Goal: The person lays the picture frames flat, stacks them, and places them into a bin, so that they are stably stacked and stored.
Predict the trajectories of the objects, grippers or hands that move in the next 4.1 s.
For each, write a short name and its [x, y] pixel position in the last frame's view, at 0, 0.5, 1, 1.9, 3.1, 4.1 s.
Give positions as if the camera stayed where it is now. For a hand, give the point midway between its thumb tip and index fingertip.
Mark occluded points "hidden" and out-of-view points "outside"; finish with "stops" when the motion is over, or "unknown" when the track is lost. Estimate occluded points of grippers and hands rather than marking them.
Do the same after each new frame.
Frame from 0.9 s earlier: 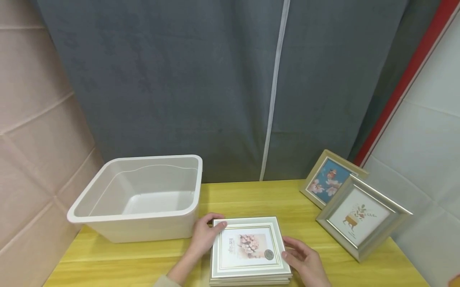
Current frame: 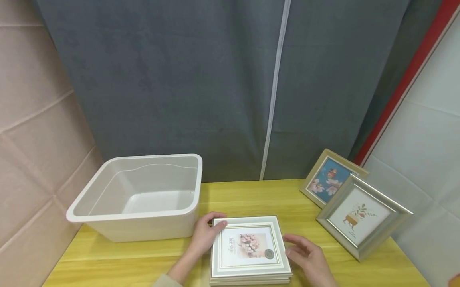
right hand: [286, 245] [287, 239] [299, 229] [337, 199] [388, 180] [381, 191]

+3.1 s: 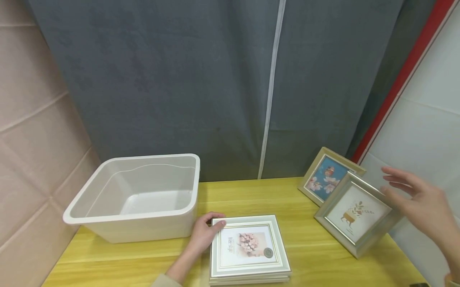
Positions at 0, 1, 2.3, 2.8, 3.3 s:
silver picture frame with deer print: [357, 214] [357, 214] [359, 214] [358, 217] [357, 225]
left hand: [224, 222] [224, 221] [225, 222] [223, 215] [225, 212]
right hand: [384, 178] [378, 188] [376, 194] [383, 197] [387, 203]

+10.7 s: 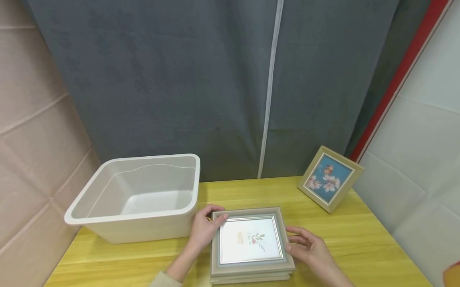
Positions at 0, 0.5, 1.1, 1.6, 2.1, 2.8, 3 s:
right hand: [287, 239] [286, 241] [287, 246] [287, 244] [294, 239] [322, 208] [328, 199]

